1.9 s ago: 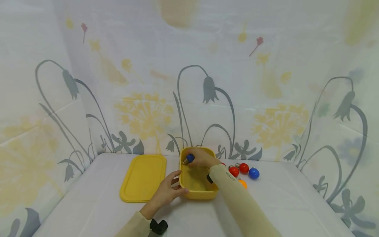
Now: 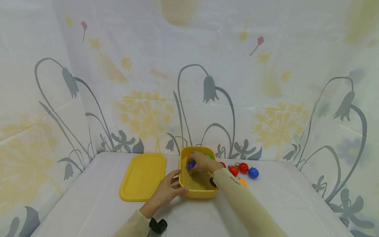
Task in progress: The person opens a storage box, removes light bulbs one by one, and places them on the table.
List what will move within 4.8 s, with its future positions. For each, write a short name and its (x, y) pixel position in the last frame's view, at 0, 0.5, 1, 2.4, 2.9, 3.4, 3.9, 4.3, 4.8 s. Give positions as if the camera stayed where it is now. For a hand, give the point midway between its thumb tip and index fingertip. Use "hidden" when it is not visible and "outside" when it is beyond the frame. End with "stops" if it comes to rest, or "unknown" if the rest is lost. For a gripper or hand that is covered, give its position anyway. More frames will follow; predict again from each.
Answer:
blue light bulb: (191, 165) (192, 160) (204, 161) (252, 178) (253, 183) stops
right hand: (190, 168) (191, 162) (201, 162) (249, 177) (249, 182) (249, 182) (248, 182) (249, 179) (237, 168)

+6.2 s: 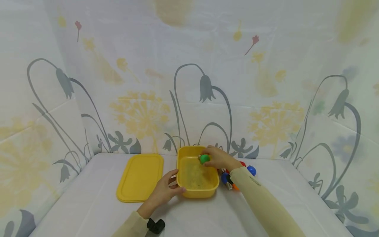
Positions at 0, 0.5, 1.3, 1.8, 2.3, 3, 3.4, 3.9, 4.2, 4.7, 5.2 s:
green light bulb: (204, 159) (202, 158) (201, 161) (197, 166) (198, 167) (218, 164) (236, 168) (248, 176) (254, 177) (259, 179) (260, 183)
right hand: (203, 160) (201, 160) (199, 164) (197, 169) (197, 168) (217, 166) (234, 170) (246, 176) (252, 178) (258, 179) (260, 181)

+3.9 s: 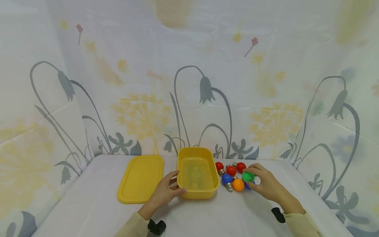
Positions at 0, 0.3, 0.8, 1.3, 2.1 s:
green light bulb: (248, 176) (254, 178) (259, 180) (260, 183) (261, 185)
right hand: (247, 177) (252, 179) (258, 180) (260, 182) (259, 183)

